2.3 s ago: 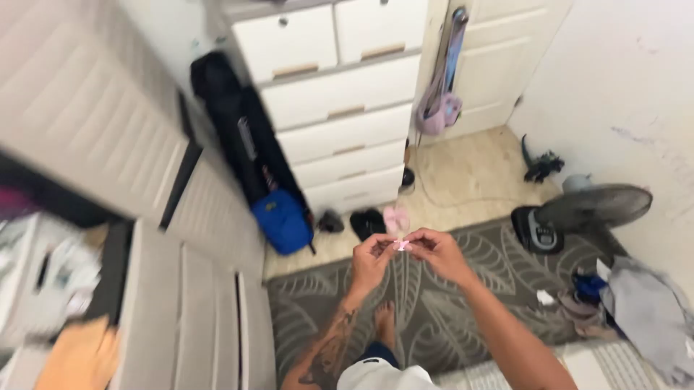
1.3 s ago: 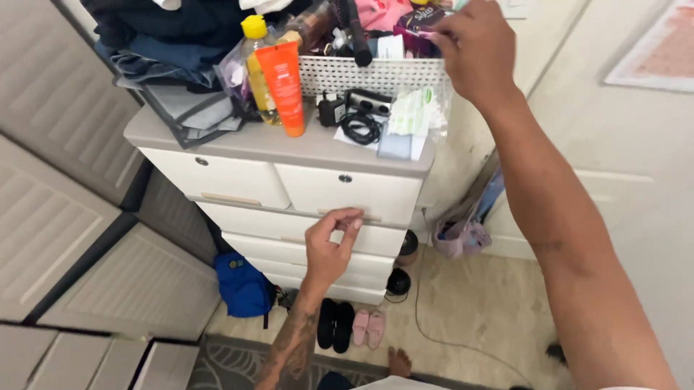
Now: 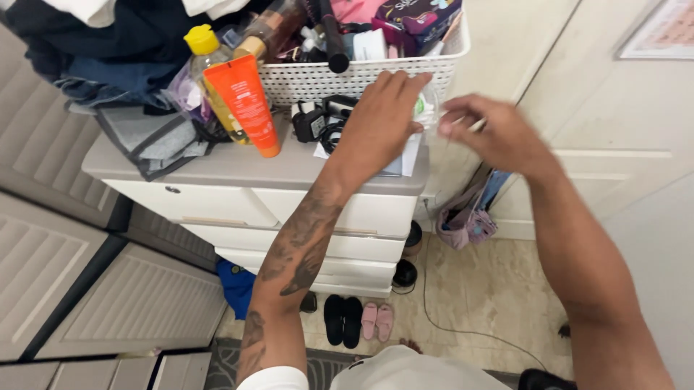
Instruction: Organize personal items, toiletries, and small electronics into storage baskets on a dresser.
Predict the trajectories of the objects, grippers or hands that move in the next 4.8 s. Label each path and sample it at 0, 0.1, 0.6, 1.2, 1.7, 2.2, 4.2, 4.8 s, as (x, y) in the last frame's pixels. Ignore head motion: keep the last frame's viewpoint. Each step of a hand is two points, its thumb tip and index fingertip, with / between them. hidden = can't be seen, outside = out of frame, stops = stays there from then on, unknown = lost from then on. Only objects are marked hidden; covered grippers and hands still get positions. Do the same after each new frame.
clear plastic packet with green and white contents: (426, 108) (426, 105) (423, 276) (410, 321) (415, 321) (411, 322) hidden hidden
left hand: (420, 130)/(427, 74) (425, 127)/(428, 71) (417, 267)/(409, 249) (408, 306)/(405, 301) (409, 303)/(406, 302) (405, 305)/(400, 302) (313, 247)/(312, 228) (310, 246)/(312, 230)
right hand: (443, 126)/(451, 106) (437, 141)/(434, 123) (438, 255)/(435, 249) (421, 304)/(421, 304) (423, 300)/(422, 300) (425, 306)/(424, 305) unknown

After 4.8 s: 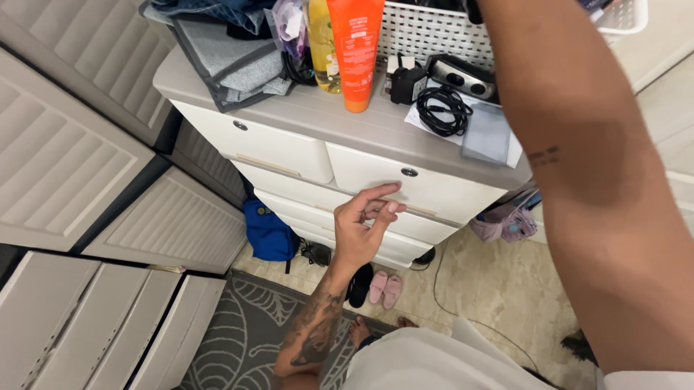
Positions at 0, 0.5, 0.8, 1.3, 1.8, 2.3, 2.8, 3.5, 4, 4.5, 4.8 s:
black and silver hair clipper: (466, 79) (466, 79) (434, 77) (472, 48) (485, 72) (476, 84) (362, 181) (250, 331) (176, 354) (121, 321) (101, 320)
black charger with coiled cord: (434, 104) (434, 104) (434, 104) (420, 90) (410, 90) (418, 90) (351, 251) outside outside outside outside
left hand: (393, 203)/(395, 187) (412, 192)/(417, 175) (414, 137)/(436, 117) (415, 111)/(428, 86) (411, 113)/(417, 97) (426, 133)/(426, 115) (387, 323)/(360, 287) outside outside outside outside

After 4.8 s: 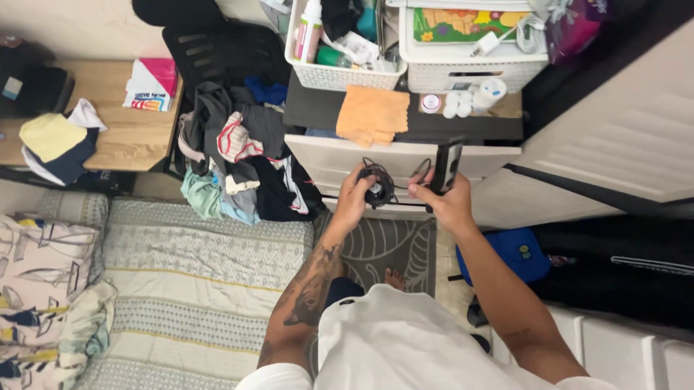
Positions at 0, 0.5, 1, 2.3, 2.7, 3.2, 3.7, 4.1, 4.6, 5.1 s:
black and silver hair clipper: (445, 171) (400, 157) (423, 134) (446, 117) (472, 129) (526, 116) (530, 84) (460, 54) (439, 39) hidden
black charger with coiled cord: (376, 185) (378, 125) (379, 121) (419, 112) (435, 117) (487, 117) (489, 83) (463, 25) hidden hidden
white box lid piled with papers, a picture book and cloth: (472, 30) (472, 30) (472, 30) (472, 30) (472, 30) (472, 26) outside outside stops
left hand: (372, 178)/(376, 175) (377, 116)/(374, 107) (390, 128)/(395, 125) (424, 127)/(425, 99) (436, 124)/(443, 85) (455, 71)/(452, 59) (476, 9)/outside outside outside outside
right hand: (415, 187)/(426, 181) (394, 163)/(398, 145) (384, 138)/(390, 131) (435, 119)/(446, 106) (448, 131)/(457, 122) (491, 117)/(506, 108) (492, 88)/(509, 74) (471, 54)/(472, 21) (432, 54)/(441, 18) (424, 33)/(442, 32)

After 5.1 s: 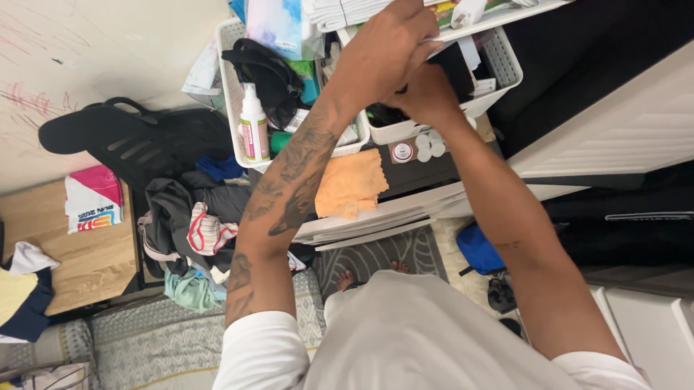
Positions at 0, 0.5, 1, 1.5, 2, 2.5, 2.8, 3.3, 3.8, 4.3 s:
white box lid piled with papers, a picture book and cloth: (447, 12) (446, 14) (446, 16) (437, 61) (430, 71) (437, 56) (448, 35) (447, 28) (446, 35) (432, 64)
purple sanitary pad pack: (549, 64) (549, 64) (549, 64) (549, 64) (536, 40) (594, 95) (553, 119) (498, 61) hidden hidden
left hand: (437, 46)/(429, 31) (438, 51)/(428, 37) (437, 58)/(427, 45) (435, 114)/(428, 102) (434, 128)/(426, 119) (434, 105)/(425, 95) (443, 80)/(431, 71) (449, 69)/(434, 60) (445, 82)/(432, 72) (434, 120)/(427, 111)
right hand: (381, 98)/(398, 86) (393, 64)/(411, 42) (401, 93)/(412, 78) (532, 94)/(557, 75) (519, 83)/(548, 42) (567, 127)/(639, 109) (555, 149)/(596, 139) (503, 68)/(515, 40) (468, 88)/(462, 66) (486, 109)/(510, 81)

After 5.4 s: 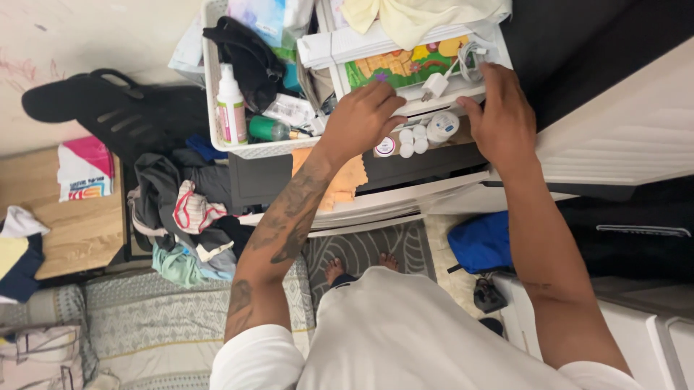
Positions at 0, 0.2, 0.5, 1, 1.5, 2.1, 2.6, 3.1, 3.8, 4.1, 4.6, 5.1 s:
orange cloth: (342, 181) (342, 181) (342, 181) (258, 187) (343, 172) (258, 182) (269, 177) stops
white spray bottle with pink label: (230, 106) (230, 106) (230, 106) (230, 106) (202, 82) (162, 100) (332, 151) (304, 141) stops
small green bottle with gold collar and white top: (270, 129) (270, 129) (270, 129) (270, 129) (270, 129) (270, 129) (270, 129) (258, 113) (120, 110) (141, 117) (202, 121) (171, 109)
black mesh pouch: (249, 60) (249, 60) (249, 60) (249, 60) (249, 60) (249, 60) (249, 60) (249, 60) (249, 60) (249, 60) (231, 33) (225, 38)
left hand: (402, 122)/(400, 104) (359, 148)/(355, 139) (304, 189)/(294, 184) (197, 150)/(190, 144) (222, 101)/(188, 67) (192, 121)/(160, 81) (257, 127)/(270, 121) (252, 127)/(268, 99) (137, 132)/(119, 89) (157, 137)/(143, 98) (207, 141)/(213, 114) (184, 130)/(183, 98)
right hand: (459, 101)/(483, 67) (460, 121)/(486, 97) (357, 214)/(358, 188) (238, 215)/(222, 192) (336, 196)/(337, 175) (246, 190)/(257, 156) (326, 164)/(342, 140) (346, 153)/(365, 135) (244, 129)/(247, 128) (245, 125)/(246, 119) (257, 78)/(245, 66) (247, 123)/(258, 97)

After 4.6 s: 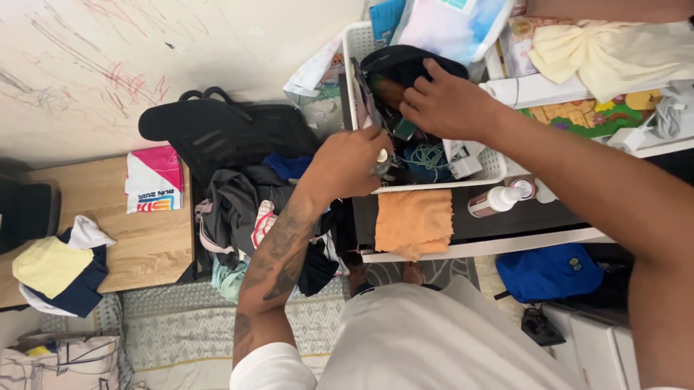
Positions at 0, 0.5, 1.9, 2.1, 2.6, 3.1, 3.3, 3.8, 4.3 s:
green bottle with gold cap: (404, 130) (398, 141) (475, 119) (517, 93) (394, 154) (405, 157) stops
black mesh pouch: (406, 71) (415, 80) (415, 80) (433, 104) (420, 89) (422, 93) (417, 79) (491, 73) (594, 131)
black headphones: hidden hidden hidden (385, 59) (388, 60) (390, 60) (392, 58) (392, 47) (368, 51)
left hand: (373, 178)/(386, 152) (372, 171)/(382, 141) (441, 147)/(443, 121) (417, 94)/(428, 80) (389, 91)/(396, 64) (399, 65)/(398, 53) (405, 63)/(403, 54) (371, 36)/(366, 7) (345, 34)/(346, 2)
right hand: (422, 117)/(409, 103) (401, 159)/(413, 134) (479, 144)/(490, 110) (506, 120)/(527, 84) (397, 163)/(397, 137) (399, 169)/(390, 155) (410, 119)/(430, 97) (527, 35)/(529, 9) (685, 102)/outside

